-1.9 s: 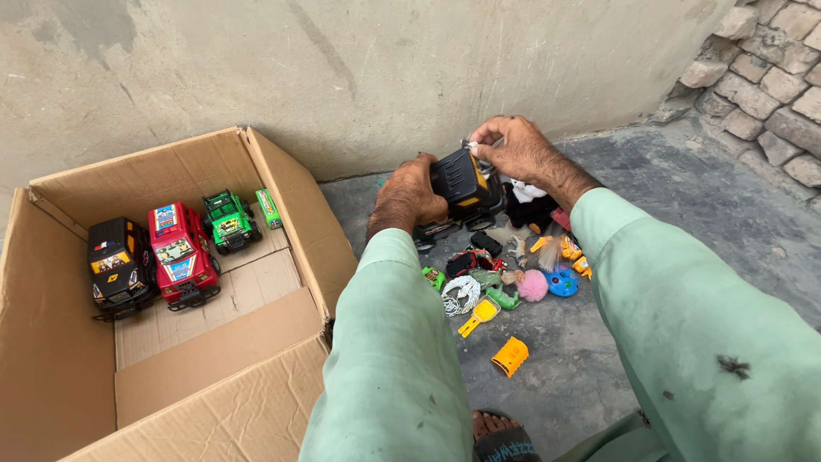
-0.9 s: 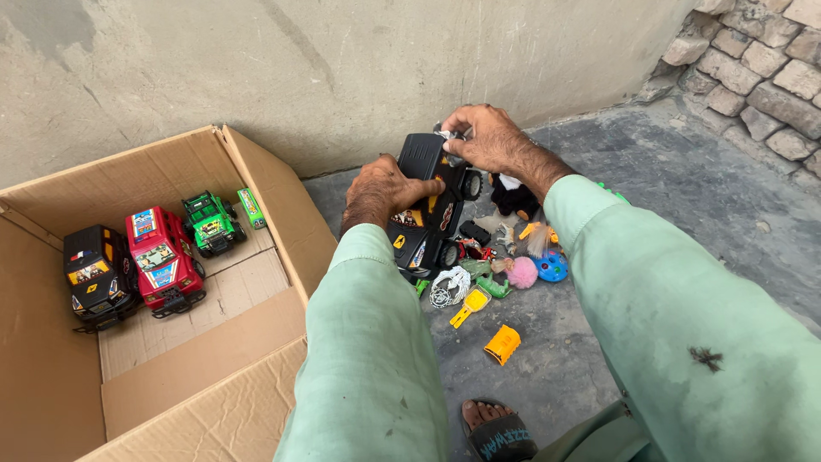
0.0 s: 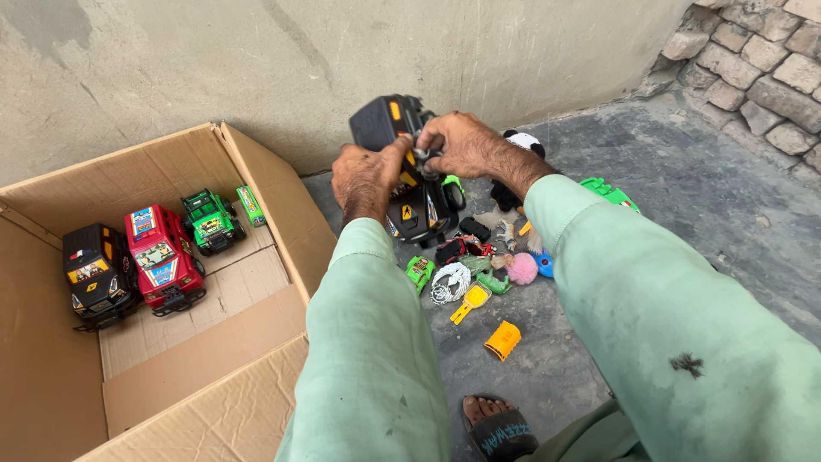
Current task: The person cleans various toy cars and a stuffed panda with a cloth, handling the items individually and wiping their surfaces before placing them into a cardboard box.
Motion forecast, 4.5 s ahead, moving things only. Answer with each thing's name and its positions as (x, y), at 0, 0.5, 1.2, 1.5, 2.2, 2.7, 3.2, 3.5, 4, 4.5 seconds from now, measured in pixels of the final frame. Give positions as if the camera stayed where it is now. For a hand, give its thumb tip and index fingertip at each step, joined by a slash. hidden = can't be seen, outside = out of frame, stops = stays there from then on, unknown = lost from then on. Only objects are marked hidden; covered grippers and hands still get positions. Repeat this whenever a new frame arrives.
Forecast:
large black toy SUV: (407, 171) (421, 184) (430, 194) (420, 183) (421, 187) (421, 189) (422, 188) (424, 188) (428, 194) (428, 185)
grey and white cloth: (422, 151) (436, 139) (462, 125) (444, 124) (458, 137) (458, 143) (458, 142) (457, 136) (470, 128) (457, 127)
left hand: (410, 141)/(374, 164) (427, 149)/(384, 165) (444, 168)/(401, 172) (430, 156)/(388, 166) (435, 179)/(392, 163) (434, 184)/(392, 165) (437, 183)/(392, 166) (437, 181)/(394, 168) (443, 184)/(402, 173) (441, 171)/(399, 170)
right hand: (428, 172)/(424, 152) (440, 147)/(436, 138) (466, 136)/(463, 123) (447, 154)/(445, 139) (464, 151)/(462, 141) (465, 156)/(461, 144) (464, 156)/(461, 143) (466, 150)/(462, 140) (476, 129)/(471, 119) (459, 128)/(460, 118)

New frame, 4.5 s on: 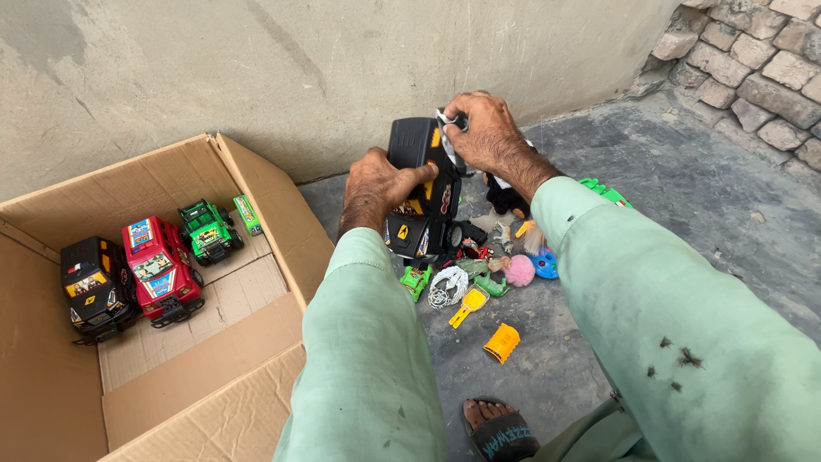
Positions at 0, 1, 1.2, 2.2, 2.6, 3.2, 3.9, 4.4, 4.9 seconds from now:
large black toy SUV: (422, 189) (425, 187) (421, 182) (425, 172) (413, 165) (432, 178) (430, 180) (427, 186) (424, 200)
grey and white cloth: (450, 131) (461, 138) (457, 141) (464, 132) (453, 143) (477, 138) (486, 140) (485, 145) (474, 141)
left hand: (434, 174)/(393, 174) (431, 171)/(392, 173) (427, 164)/(387, 169) (423, 155)/(386, 163) (411, 148)/(377, 153) (427, 167)/(392, 154) (424, 167)/(391, 158) (424, 176)/(389, 158) (424, 191)/(392, 165)
right hand: (452, 132)/(453, 121) (459, 125)/(463, 124) (458, 134)/(460, 135) (471, 115)/(469, 110) (463, 136)/(460, 130) (485, 110)/(473, 115) (477, 113)/(472, 118) (478, 132)/(481, 134) (484, 150)/(481, 148)

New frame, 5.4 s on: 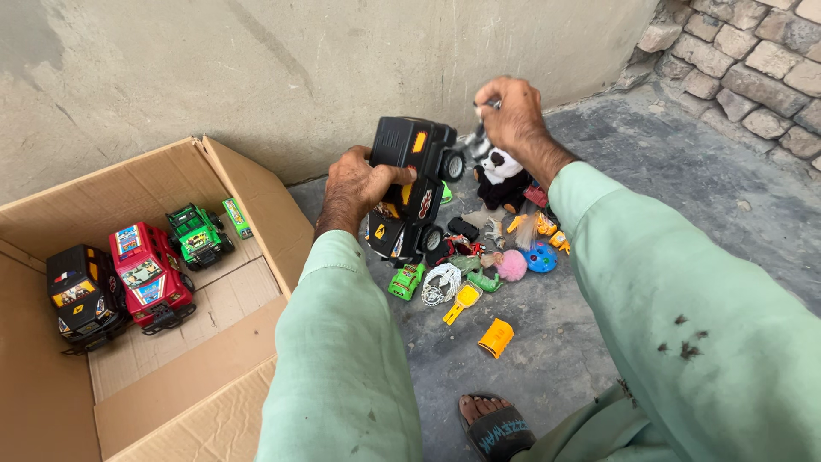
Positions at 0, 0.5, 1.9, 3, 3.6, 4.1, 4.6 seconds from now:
large black toy SUV: (410, 187) (413, 151) (369, 133) (383, 125) (391, 141) (395, 148) (340, 118)
grey and white cloth: (480, 133) (440, 118) (393, 139) (408, 118) (389, 85) (397, 97) (354, 103)
left hand: (411, 181)/(378, 162) (400, 139)/(374, 154) (362, 122)/(343, 154) (344, 109)/(367, 114) (381, 121)/(375, 111) (378, 127)/(383, 115) (318, 119)/(337, 114)
right hand: (480, 111)/(475, 104) (435, 109)/(433, 101) (396, 141)/(389, 129) (404, 111)/(399, 103) (402, 85)/(394, 58) (403, 79)/(390, 70) (360, 132)/(375, 128)

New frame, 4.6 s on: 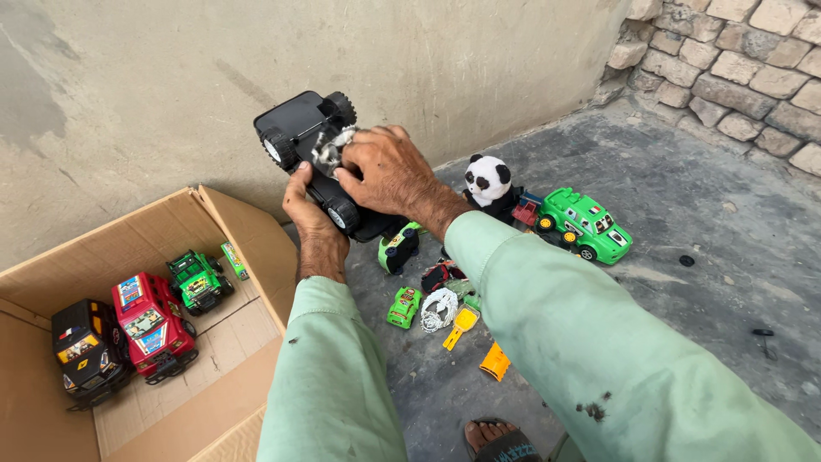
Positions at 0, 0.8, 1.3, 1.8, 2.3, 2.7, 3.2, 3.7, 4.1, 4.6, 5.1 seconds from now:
large black toy SUV: (323, 163) (353, 162) (353, 165) (363, 175) (394, 176) (394, 184) (374, 234) (360, 215) (376, 209) stops
grey and white cloth: (333, 150) (403, 120) (393, 117) (410, 159) (441, 166) (428, 171) (411, 177) (392, 184) (396, 183) (400, 181) (405, 189)
left hand: (302, 166)/(321, 159) (315, 160)/(341, 160) (315, 157)/(331, 151) (328, 163)/(340, 163) (356, 166)/(369, 172) (365, 170)/(369, 178) (341, 217)/(319, 228) (334, 206)/(340, 206) (358, 206)/(357, 200) (350, 204)/(340, 204) (352, 205)/(346, 206)
right hand: (341, 175)/(355, 170) (413, 116)/(412, 105) (399, 119)/(389, 108) (411, 149)/(403, 147) (434, 150)/(430, 150) (429, 158)/(422, 160) (414, 202)/(413, 209) (397, 175)/(379, 184) (415, 172)/(399, 187) (413, 164)/(386, 177) (413, 175)/(391, 189)

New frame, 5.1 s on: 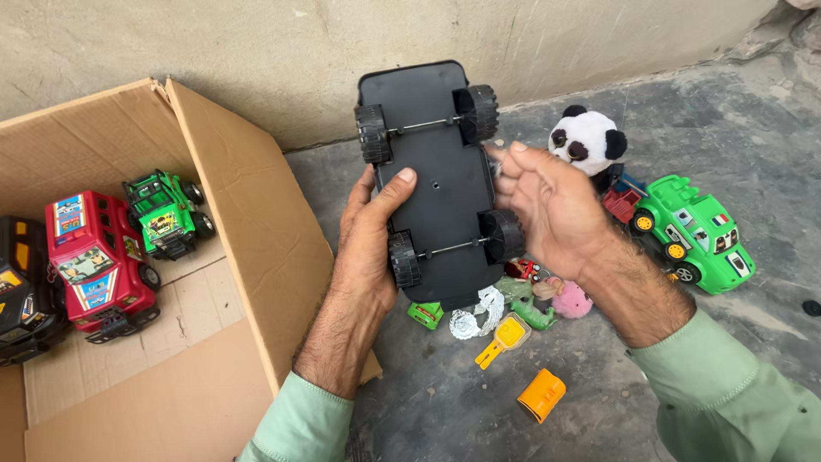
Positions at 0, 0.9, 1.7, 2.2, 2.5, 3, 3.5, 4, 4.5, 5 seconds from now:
large black toy SUV: (434, 184) (424, 158) (404, 161) (423, 154) (420, 153) (428, 169) (431, 169) (411, 172) (413, 182) (404, 186)
grey and white cloth: (494, 159) hidden (456, 124) (474, 125) (484, 126) (500, 128) (490, 130) (443, 136) (465, 158) (436, 157)
left hand: (406, 176)/(387, 163) (396, 154)/(391, 142) (346, 162)/(372, 153) (381, 167)/(416, 167) (375, 164)/(411, 164) (388, 180)/(419, 173) (402, 185)/(410, 171) (373, 185)/(405, 181) (374, 193)/(400, 185) (350, 189)/(391, 182)
right hand: (515, 141)/(467, 153) (470, 126)/(457, 115) (454, 136)/(430, 129) (477, 131)/(456, 149) (474, 133)/(458, 141) (497, 127)/(489, 120) (480, 133)/(472, 126) (457, 159)/(445, 143) (466, 164)/(466, 151) (438, 188)/(435, 173)

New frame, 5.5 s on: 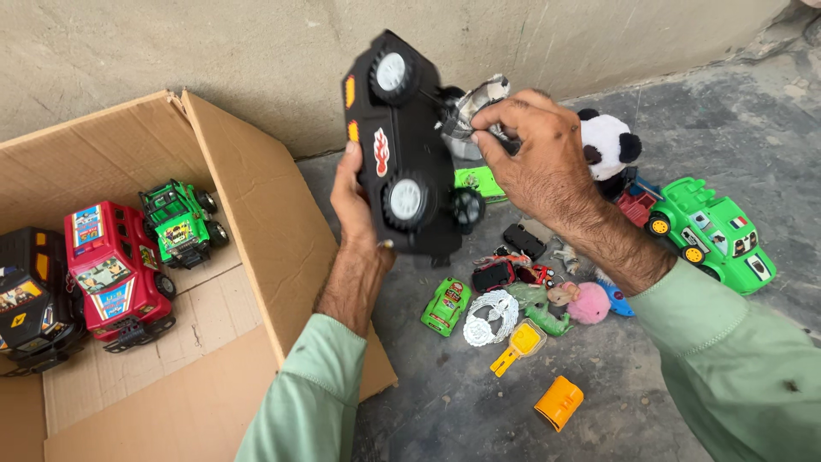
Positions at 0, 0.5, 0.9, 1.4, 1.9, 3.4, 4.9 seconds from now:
large black toy SUV: (404, 146) (427, 172) (420, 163) (435, 179) (435, 190) (452, 180) (433, 194)
grey and white cloth: (472, 113) (468, 120) (475, 109) (441, 95) (423, 113) (480, 115) (423, 122)
left hand: (351, 147)/(392, 145) (378, 166)/(417, 173) (382, 155)/(406, 168) (441, 168)/(399, 167) (433, 174)/(392, 178) (420, 171)/(417, 162) (439, 191)/(380, 176)
right hand: (480, 138)/(480, 126) (469, 146)/(468, 114) (478, 121)/(472, 105) (461, 114)/(451, 90) (433, 154)/(438, 107) (448, 143)/(468, 108) (428, 174)/(432, 121)

